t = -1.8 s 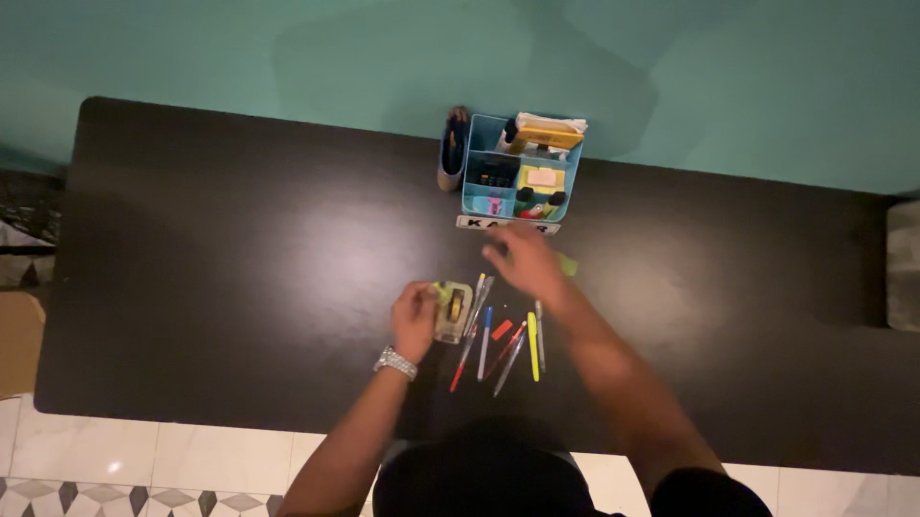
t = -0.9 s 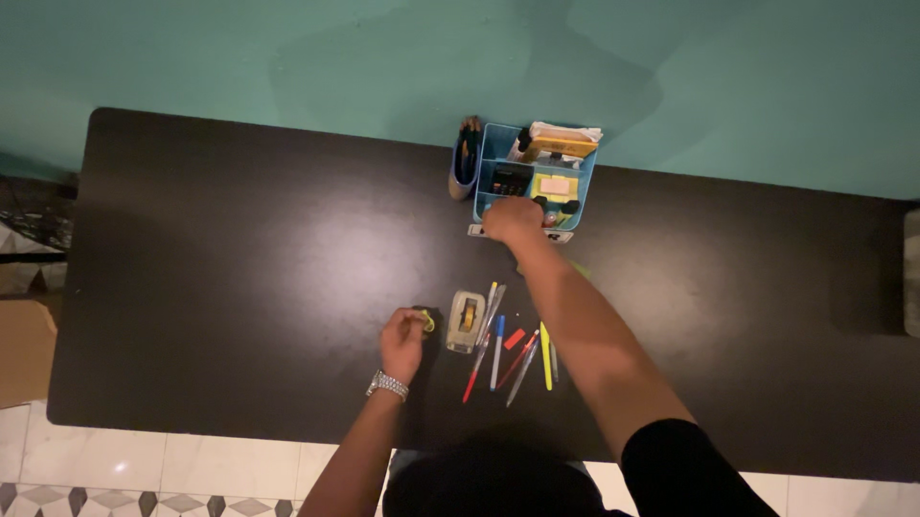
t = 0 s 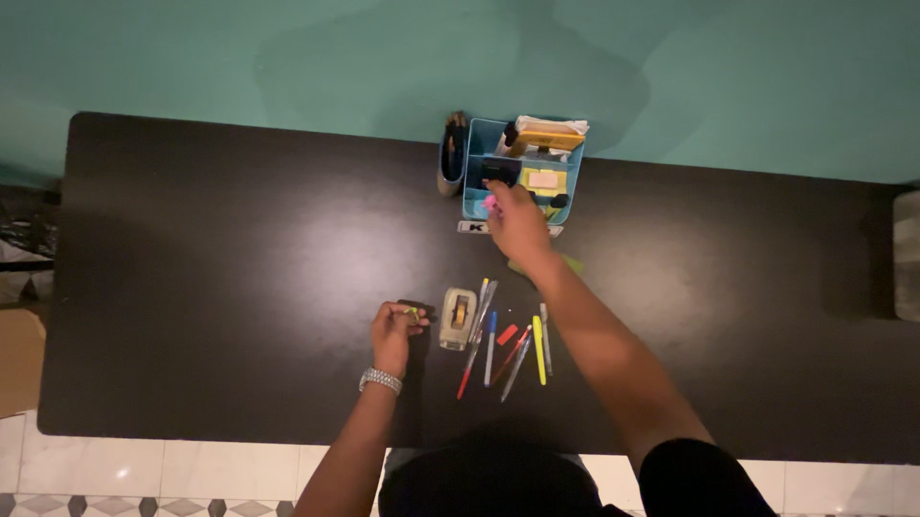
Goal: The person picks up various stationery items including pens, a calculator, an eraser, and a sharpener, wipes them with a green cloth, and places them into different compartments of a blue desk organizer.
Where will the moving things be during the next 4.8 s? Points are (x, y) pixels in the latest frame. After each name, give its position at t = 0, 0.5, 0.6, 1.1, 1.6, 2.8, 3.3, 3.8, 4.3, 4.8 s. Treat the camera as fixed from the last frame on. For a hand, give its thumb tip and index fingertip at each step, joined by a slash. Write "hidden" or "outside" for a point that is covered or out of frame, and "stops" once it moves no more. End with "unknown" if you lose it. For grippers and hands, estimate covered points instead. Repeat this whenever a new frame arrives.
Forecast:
pink pencil sharpener: (492, 204) (552, 169) (552, 171) (568, 157) hidden (510, 233) (530, 199) (550, 164) (535, 170) (538, 166)
pale pink eraser: (543, 180) (543, 180) (543, 180) (543, 180) hidden (483, 227) (488, 269) stops
right hand: (492, 212)/(489, 191) (550, 167)/(556, 160) (549, 174)/(555, 167) (561, 154)/(557, 153) (566, 178)/(562, 176) (488, 242)/(488, 228) (511, 242)/(505, 242) (545, 173)/(546, 158) (541, 172)/(534, 160) (539, 168)/(536, 157)

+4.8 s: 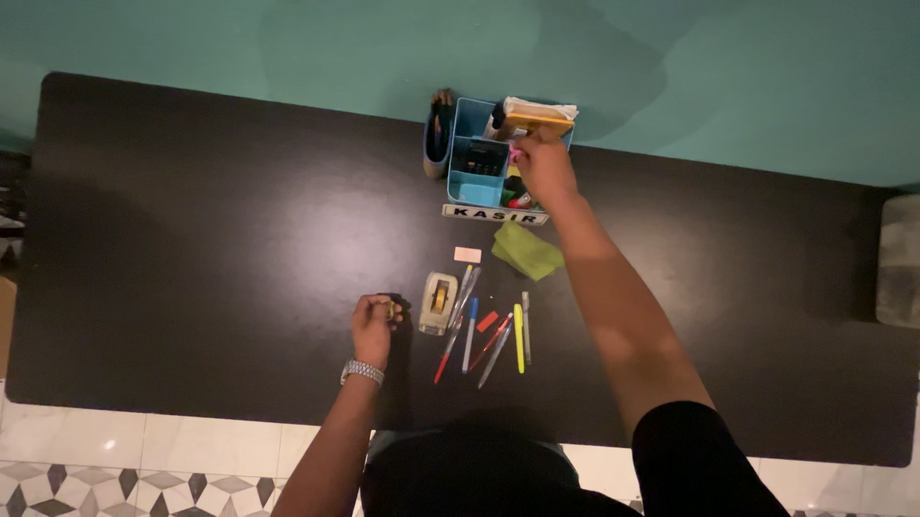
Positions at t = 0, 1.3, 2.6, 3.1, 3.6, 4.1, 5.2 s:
lime green pencil sharpener: (391, 309) (392, 311) (423, 299) (475, 294) hidden hidden (512, 341)
green cloth: (526, 251) (526, 251) (519, 265) (539, 366) (640, 509) (654, 502) (660, 505)
left hand: (384, 301)/(387, 301) (385, 302)/(389, 301) (420, 297)/(416, 289) (466, 299)/(459, 286) (500, 322)/(489, 321) (508, 335)/(500, 340) (509, 352)/(508, 327)
right hand: (517, 156)/(514, 144) (519, 158)/(517, 147) (524, 255)/(542, 237) (520, 303)/(516, 270) (560, 350)/(540, 338) (568, 365)/(542, 359) (572, 335)/(555, 322)

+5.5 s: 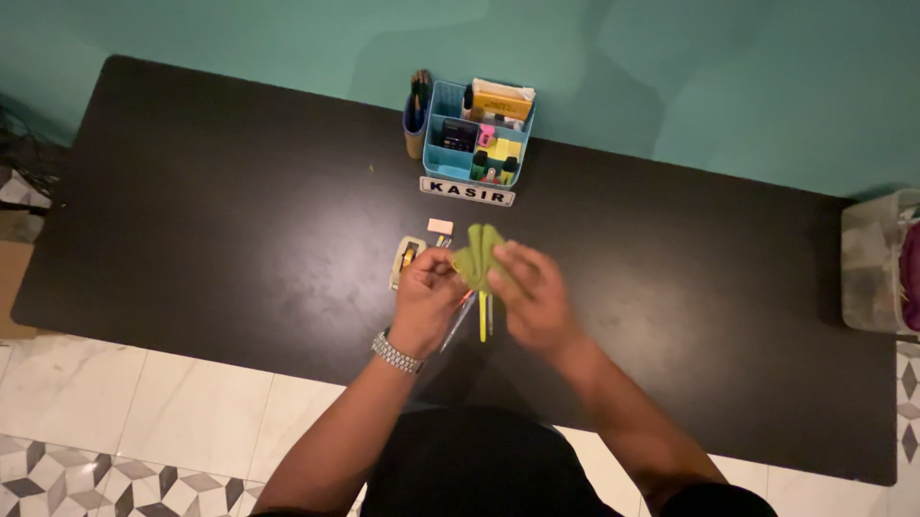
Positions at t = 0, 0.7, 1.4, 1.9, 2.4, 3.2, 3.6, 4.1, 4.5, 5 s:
lime green pencil sharpener: (468, 273) (461, 257) (468, 246) (465, 244) (486, 262) (509, 254) (513, 246) (509, 262) (504, 262) (498, 261)
green cloth: (480, 256) (501, 242) (501, 226) (514, 230) (512, 257) (487, 270) (475, 262) (481, 271) (485, 272) (476, 268)
left hand: (467, 279)/(461, 259) (444, 255)/(447, 258) (450, 243)/(457, 247) (449, 249)/(447, 256) (468, 263)/(467, 258) (481, 267)/(480, 252) (475, 264)/(466, 249) (483, 274)/(473, 259) (485, 274)/(474, 260) (478, 270)/(467, 259)
right hand: (512, 288)/(492, 272) (525, 279)/(497, 258) (525, 261)/(505, 234) (532, 265)/(507, 239) (522, 269)/(534, 219) (513, 266)/(520, 248) (520, 261)/(521, 240) (513, 266)/(512, 247) (516, 258)/(512, 242) (501, 270)/(500, 246)

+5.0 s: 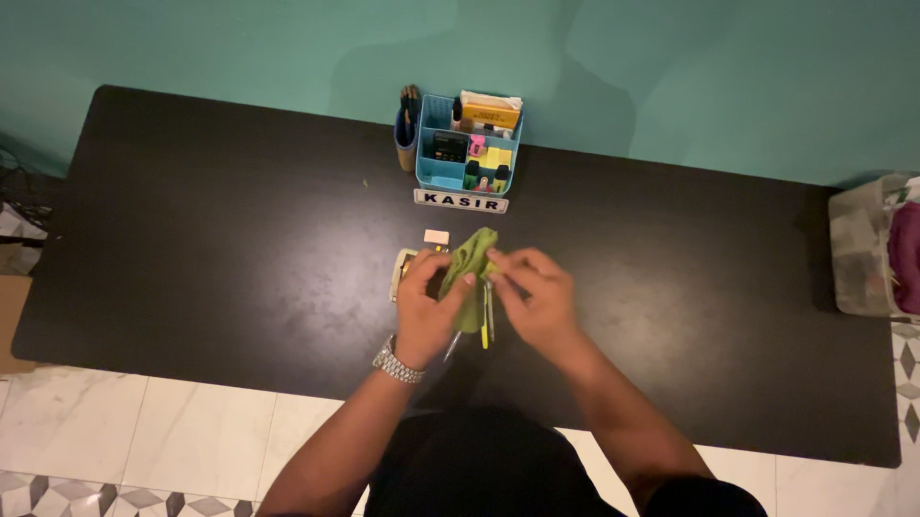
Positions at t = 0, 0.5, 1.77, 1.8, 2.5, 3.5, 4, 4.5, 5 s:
lime green pencil sharpener: (490, 269) (475, 276) (445, 220) (450, 218) (513, 155) hidden hidden (512, 149) (512, 149)
green cloth: (469, 276) (458, 294) (420, 269) (423, 282) (383, 260) (391, 260) (391, 261) (388, 261) (380, 270)
left hand: (471, 278)/(460, 268) (455, 280)/(452, 268) (417, 275)/(408, 262) (418, 280)/(410, 267) (376, 258)/(369, 251) (384, 256)/(380, 251) (386, 256)/(383, 249) (381, 256)/(375, 251) (368, 263)/(367, 261)
right hand: (494, 276)/(491, 253) (481, 281)/(476, 261) (458, 235)/(459, 222) (463, 230)/(465, 216) (518, 157)/(519, 148) (514, 148)/(514, 145) (518, 150)/(520, 151) (520, 158)/(522, 146) (461, 306)/(459, 288)

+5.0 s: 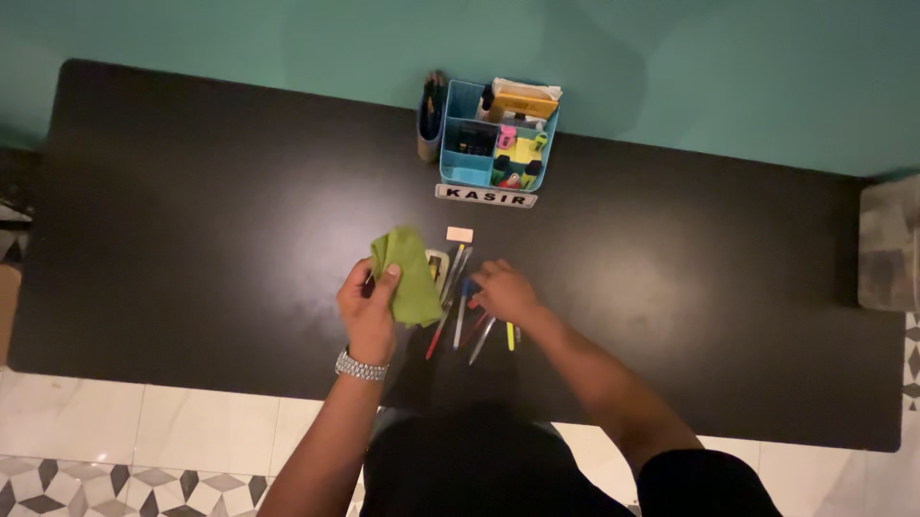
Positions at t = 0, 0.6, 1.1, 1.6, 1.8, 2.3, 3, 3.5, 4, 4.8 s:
red-orange eraser: (474, 302) (477, 284) (527, 337) (584, 386) (578, 389) (579, 391) (571, 388) (574, 388) (569, 381) (560, 371)
green cloth: (407, 276) (411, 295) (476, 306) (512, 317) (503, 317) (507, 321) (496, 323) (506, 331) (500, 321) (505, 322)
left hand: (394, 269)/(392, 266) (393, 284)/(389, 269) (464, 287)/(457, 283) (486, 298)/(477, 284) (487, 300)/(477, 289) (488, 301)/(479, 289) (479, 304)/(472, 292) (492, 311)/(483, 298) (485, 302)/(476, 293) (484, 300)/(482, 286)
right hand: (479, 299)/(476, 280) (480, 281)/(478, 271) (510, 312)/(507, 292) (539, 318)/(541, 305) (541, 326)/(536, 312) (536, 320)/(528, 294) (532, 331)/(516, 313) (522, 334)/(522, 300) (532, 330)/(514, 316) (526, 320)/(524, 297)

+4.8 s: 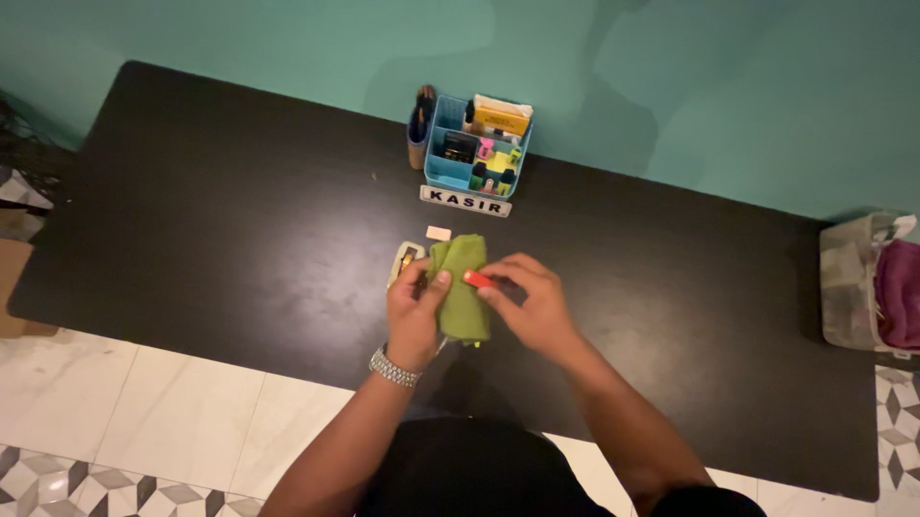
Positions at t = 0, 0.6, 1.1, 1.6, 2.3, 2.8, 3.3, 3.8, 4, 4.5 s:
red-orange eraser: (479, 280) (418, 248) (407, 245) (396, 242) (396, 243) (440, 221) (491, 198) (512, 151) (507, 158) (510, 160)
green cloth: (460, 286) (432, 278) (417, 229) (423, 277) (498, 263) (521, 268) (528, 260) stops
left hand: (447, 274)/(447, 263) (414, 260)/(407, 243) (399, 256)/(390, 248) (396, 256)/(387, 246) (381, 247)/(389, 247) (429, 225)/(435, 213) (487, 213)/(484, 198) (435, 223)/(430, 211) (422, 230)/(419, 218) (422, 235)/(420, 225)
right hand: (482, 292)/(482, 270) (446, 283)/(449, 241) (434, 279)/(415, 242) (434, 286)/(438, 249) (510, 272)/(524, 252) (537, 259)/(548, 241) (496, 204)/(501, 186) (513, 150)/(514, 140) (511, 152)/(511, 145) (505, 163)/(513, 155)

